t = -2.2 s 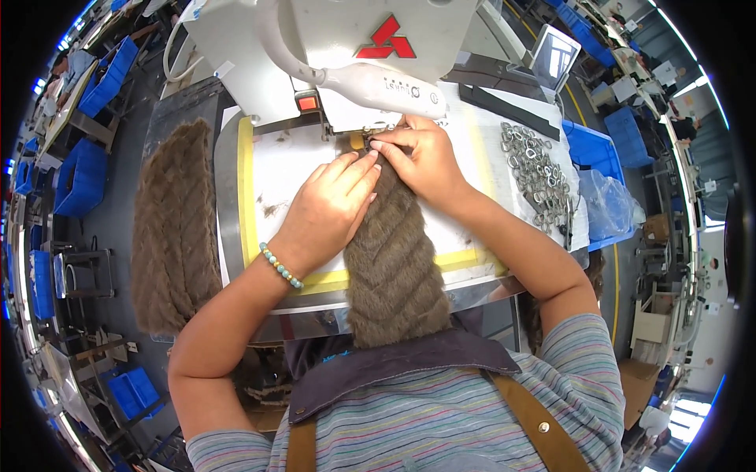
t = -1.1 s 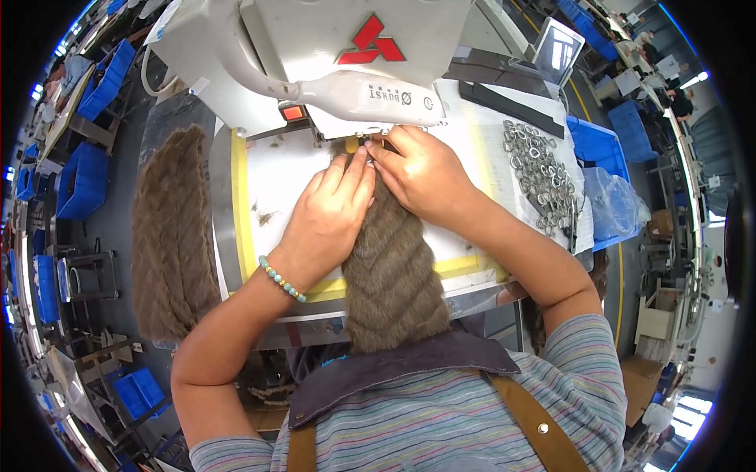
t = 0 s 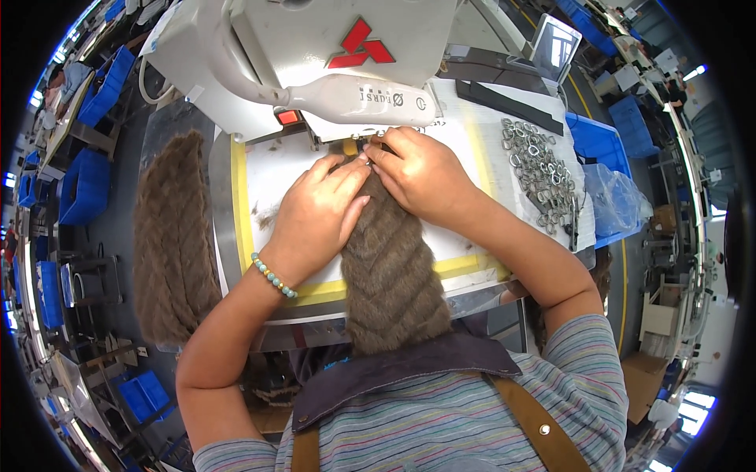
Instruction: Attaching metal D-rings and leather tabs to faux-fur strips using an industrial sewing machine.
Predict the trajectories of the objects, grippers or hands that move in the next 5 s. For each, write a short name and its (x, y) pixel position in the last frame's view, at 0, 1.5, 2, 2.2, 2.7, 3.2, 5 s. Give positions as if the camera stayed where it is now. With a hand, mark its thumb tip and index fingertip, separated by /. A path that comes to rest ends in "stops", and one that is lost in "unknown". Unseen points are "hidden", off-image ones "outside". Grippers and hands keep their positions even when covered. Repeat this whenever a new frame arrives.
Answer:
metal D-ring with leather tab: (364, 153) (364, 155) (363, 147) (364, 148) (366, 188) (363, 187) hidden
left hand: (362, 203)/(366, 167) (357, 198)/(361, 171) (341, 182)/(333, 176) (338, 174)/(329, 170) (350, 183)/(349, 166) (346, 181)/(352, 172) (355, 225)/(347, 190)
right hand: (381, 170)/(368, 150) (385, 170)/(376, 151) (377, 167)/(374, 160) (377, 171)/(377, 165) (369, 173)/(378, 147) (376, 169)/(373, 164) (518, 238)/(503, 221)

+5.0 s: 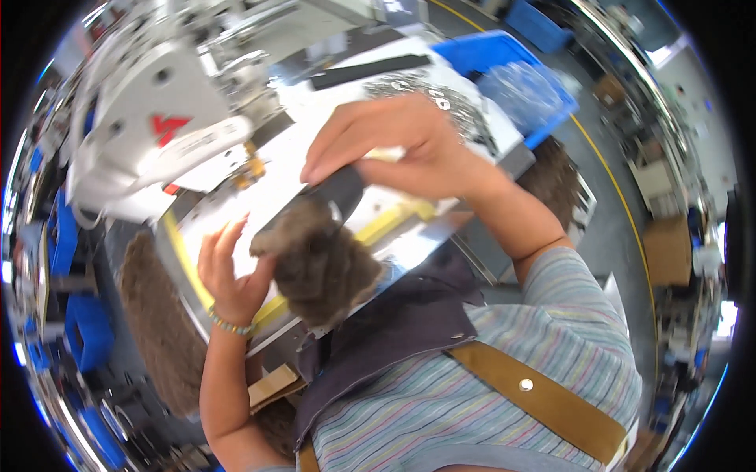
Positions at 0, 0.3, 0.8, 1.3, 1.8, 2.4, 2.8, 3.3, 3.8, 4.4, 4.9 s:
brown faux-fur strip: (321, 262) (605, 188) (611, 197) (559, 202) (536, 195) (536, 195) (536, 195) hidden hidden hidden hidden
long black leather strip: (371, 70) (371, 70) (371, 70) (371, 70) (371, 70) (371, 70) (371, 70) (371, 70) (371, 70) (369, 59) (300, 36)
left hand: (268, 240)/(241, 217) (249, 230)/(247, 213) (240, 228)/(245, 219) (251, 226)/(256, 221) (272, 230)/(274, 227) (281, 232)/(281, 225) stops

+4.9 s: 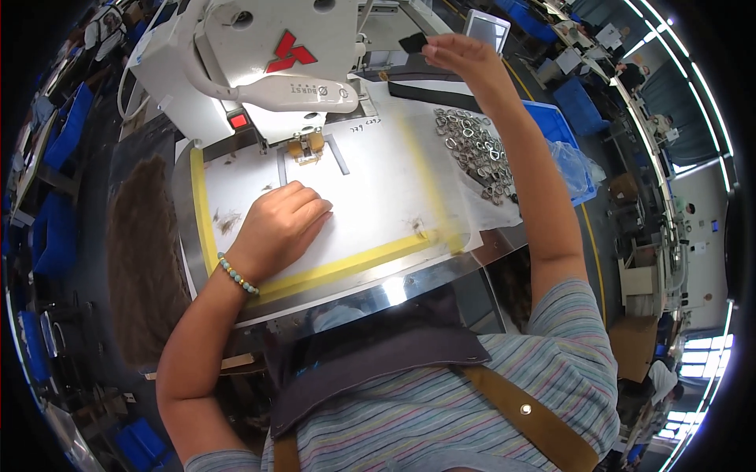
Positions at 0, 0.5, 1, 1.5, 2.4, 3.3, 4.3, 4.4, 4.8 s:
long black leather strip: (416, 44) (362, 167) (370, 151) (356, 151) (334, 140) (328, 130) stops
left hand: (324, 217)/(324, 210) (330, 220)/(337, 205) (356, 264)/(374, 229) (344, 247)/(355, 204) (338, 235)/(346, 193) (324, 211)/(313, 166) stops
right hand: (428, 55)/(422, 56) (379, 205)/(363, 193) (357, 174)/(379, 130) (341, 161)/(353, 116) (333, 128)/(334, 110) (336, 152)/(323, 127) (346, 164)/(328, 145) (347, 163)/(326, 144) (348, 169)/(326, 147)

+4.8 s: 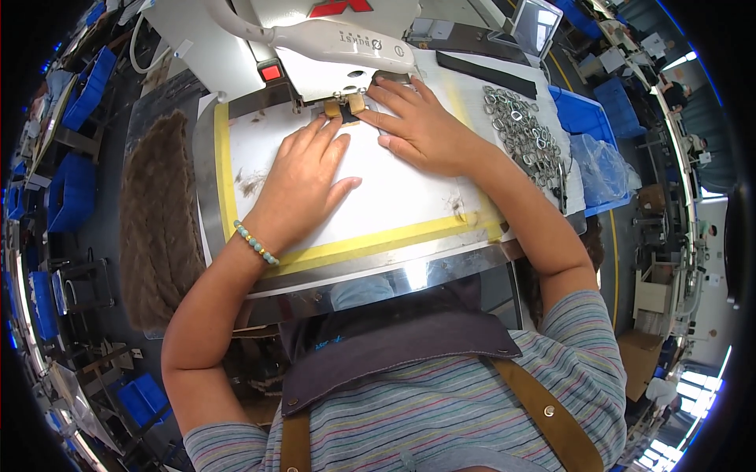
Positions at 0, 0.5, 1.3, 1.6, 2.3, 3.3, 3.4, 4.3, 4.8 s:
brown faux-fur strip: (159, 221) (159, 221) (168, 221) (166, 228) (328, 268) (372, 235) (372, 235) (369, 220) (370, 218)
long black leather strip: (366, 97) (360, 100) (344, 117) (344, 117) (344, 117) (344, 117) (344, 117) hidden hidden
left hand: (353, 180)/(345, 135) (332, 182)/(324, 140) (141, 218)/(130, 210) (125, 222)/(121, 225) (301, 276)/(283, 263) (319, 200)/(331, 184) (318, 202)/(331, 187) (311, 155)/(317, 144) (311, 145)/(316, 135)
right hand: (385, 137)/(362, 112) (380, 140)/(358, 114) (396, 135)/(373, 109) (409, 114)/(394, 98) (349, 207)/(321, 197) (383, 171)/(376, 159) (383, 171)/(378, 161) (374, 128)/(374, 123) (380, 129)/(374, 122)

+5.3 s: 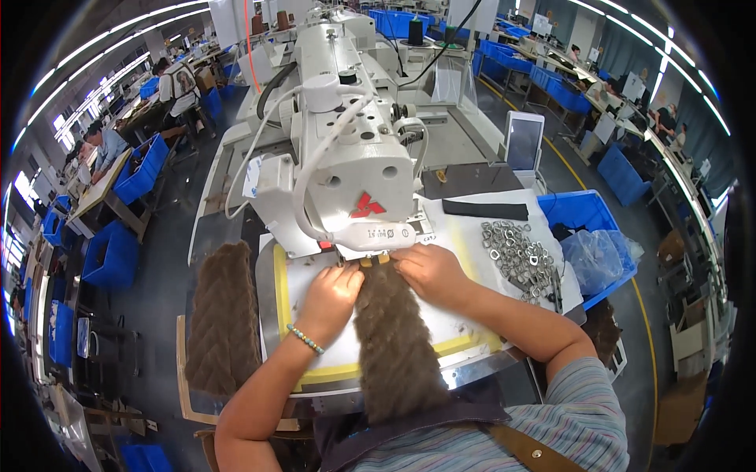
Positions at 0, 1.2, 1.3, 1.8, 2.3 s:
right hand: (402, 272)/(400, 268) (407, 268)/(402, 260) (435, 223)/(432, 216) (490, 203)/(486, 193) (526, 285)/(525, 280)

